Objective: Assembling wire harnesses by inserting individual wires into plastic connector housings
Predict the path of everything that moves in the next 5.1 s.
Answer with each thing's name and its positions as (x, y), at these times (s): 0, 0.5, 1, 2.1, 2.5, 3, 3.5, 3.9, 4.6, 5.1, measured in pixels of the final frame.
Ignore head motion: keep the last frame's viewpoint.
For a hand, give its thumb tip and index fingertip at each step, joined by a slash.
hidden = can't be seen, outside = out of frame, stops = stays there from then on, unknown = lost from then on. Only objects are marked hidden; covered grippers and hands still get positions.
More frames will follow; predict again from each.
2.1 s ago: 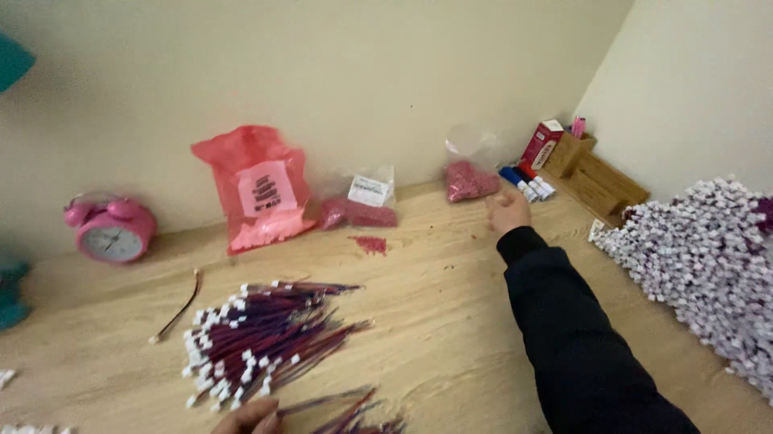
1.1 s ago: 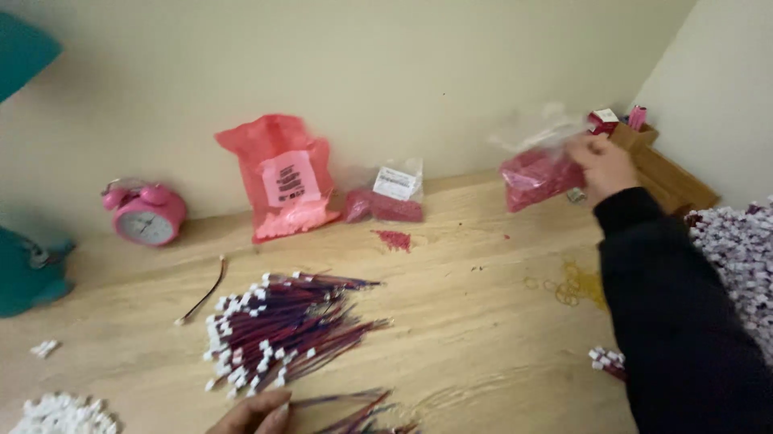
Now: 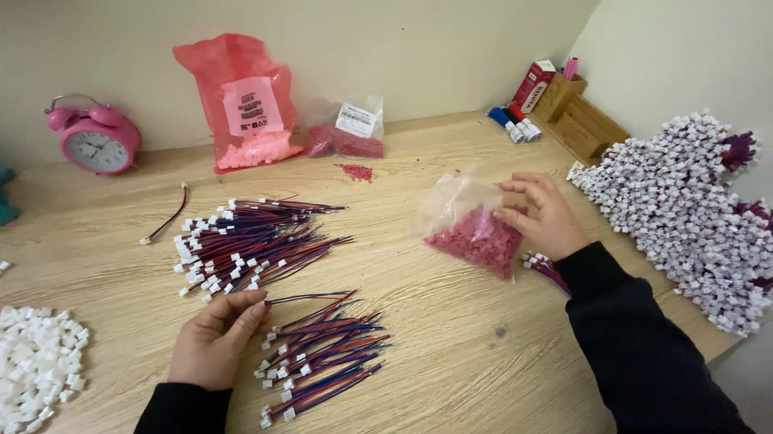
clear bag of red plastic clips: (472, 229) (468, 223) (469, 228) (484, 260) (477, 255) (483, 255) (485, 245) (480, 251) (509, 231) (499, 202)
right hand: (499, 212)/(499, 193) (469, 274)/(468, 224) (488, 245)/(481, 237) (503, 233)/(497, 237) (496, 227)/(491, 232) (505, 221)/(504, 228) (515, 211)/(511, 217) (496, 245)/(487, 204) (536, 197)/(523, 194) (539, 145)/(524, 147)

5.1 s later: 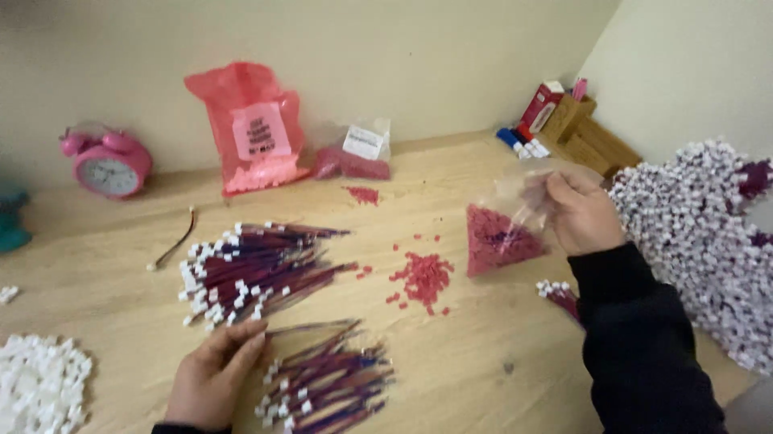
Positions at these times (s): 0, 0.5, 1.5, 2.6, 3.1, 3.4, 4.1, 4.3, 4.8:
clear bag of red plastic clips: (507, 229) (451, 143) stops
red and blue wire harness with white connector: (310, 325) (314, 331) (311, 319) (285, 324) (295, 313) (294, 310) (291, 326) (292, 326) (287, 338)
left hand: (259, 340)/(264, 329) (263, 348)/(267, 338) (273, 329)/(275, 314) (262, 322)/(265, 308) (266, 316)/(269, 306) (266, 319)/(261, 303) (265, 324)/(261, 307) (267, 325)/(261, 306) (263, 337)/(255, 312)
right hand: (548, 173)/(533, 174) (487, 104)/(501, 93) (351, 262)/(352, 258) (285, 330)/(282, 314) (275, 335)/(265, 327) (269, 335)/(257, 325) (265, 343)/(261, 331) (266, 342)/(259, 334) (265, 352)/(256, 349)

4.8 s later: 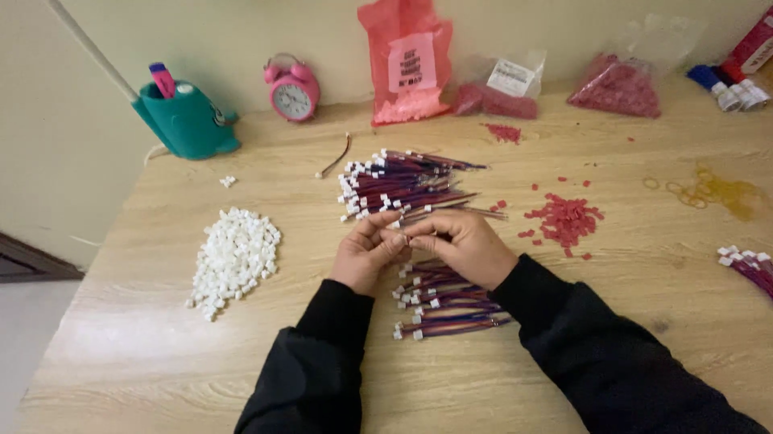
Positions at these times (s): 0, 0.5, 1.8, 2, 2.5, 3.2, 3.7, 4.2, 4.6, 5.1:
red and blue wire harness with white connector: hidden hidden (418, 214) (424, 221) (426, 228) (423, 223) (419, 226) stops
left hand: (403, 237)/(397, 217) (408, 247)/(404, 221) (397, 231)/(396, 219) (395, 230)/(395, 223) (385, 226)/(391, 223) (389, 223)/(390, 218) (402, 231)/(402, 224) stops
right hand: (411, 240)/(405, 235) (425, 235)/(419, 234) (417, 217)/(424, 214) (430, 209)/(434, 203) (487, 209)/(490, 203) (472, 185)/(469, 175) (404, 234)/(401, 225) stops

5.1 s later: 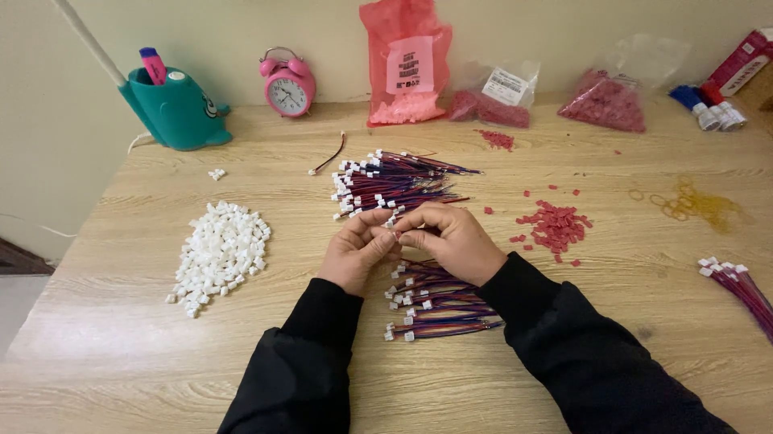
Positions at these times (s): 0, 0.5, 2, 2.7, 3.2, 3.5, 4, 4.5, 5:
red and blue wire harness with white connector: (417, 231) (415, 227) (412, 232) (412, 235) (406, 251) (405, 251) (408, 250) stops
left hand: (393, 233)/(389, 213) (390, 230)/(383, 209) (391, 231)/(390, 224) (392, 234)/(387, 219) (398, 245)/(394, 222) (398, 246)/(394, 222) (402, 246)/(398, 222) stops

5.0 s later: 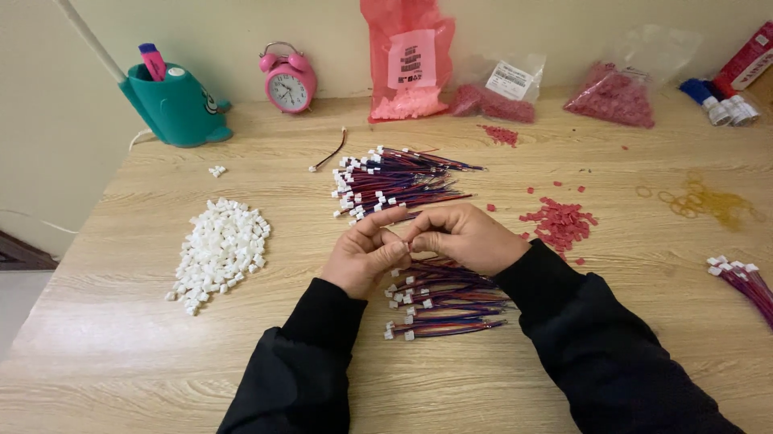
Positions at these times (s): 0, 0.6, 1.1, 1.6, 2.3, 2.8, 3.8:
red and blue wire harness with white connector: (413, 250) (412, 248) (450, 255) stops
red and blue wire harness with white connector: hidden hidden (426, 215) (428, 224) (416, 194) (423, 193) (415, 199)
left hand: (405, 245)/(401, 213) (405, 243)/(399, 209) (395, 227)/(390, 216) (394, 229)/(397, 222) (386, 220)/(392, 210) (387, 220)/(391, 209) (392, 224)/(391, 210)
right hand: (405, 237)/(401, 238) (406, 236)/(401, 234) (496, 202)/(489, 197) (488, 212)/(490, 208) (516, 189)/(512, 183) (546, 183)/(539, 174) (513, 193)/(516, 183)

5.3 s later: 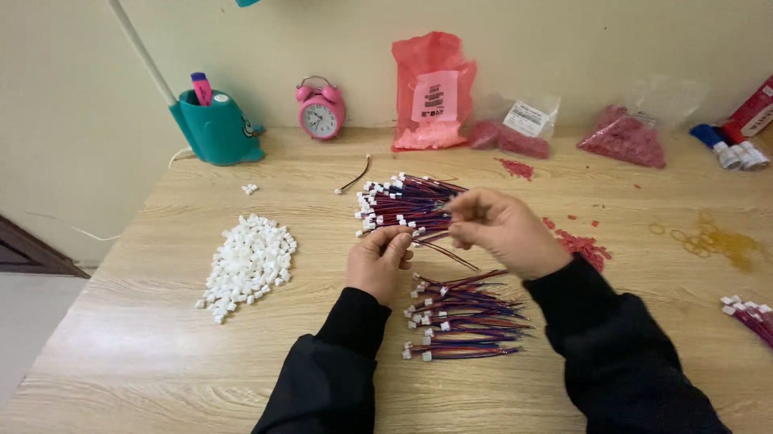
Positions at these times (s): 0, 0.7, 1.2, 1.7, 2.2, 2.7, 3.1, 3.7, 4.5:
red and blue wire harness with white connector: (440, 242) (431, 236) (430, 236) (434, 239) (433, 240) (431, 241) (432, 259) (438, 265) hidden
left hand: (407, 236)/(410, 230) (410, 239)/(410, 230) (413, 240)/(408, 228) (415, 240)/(408, 224) (414, 242)/(407, 224) (415, 244)/(408, 223) (425, 258)/(420, 227) (436, 269)/(429, 229) (416, 247)/(412, 236)
right hand: (451, 231)/(451, 216) (433, 227)/(432, 224) (431, 237)/(424, 229) (421, 240)/(422, 232) (419, 242)/(416, 234) (422, 246)/(417, 238) (426, 258)/(422, 250) (432, 260)/(428, 254) (425, 245)/(430, 241)

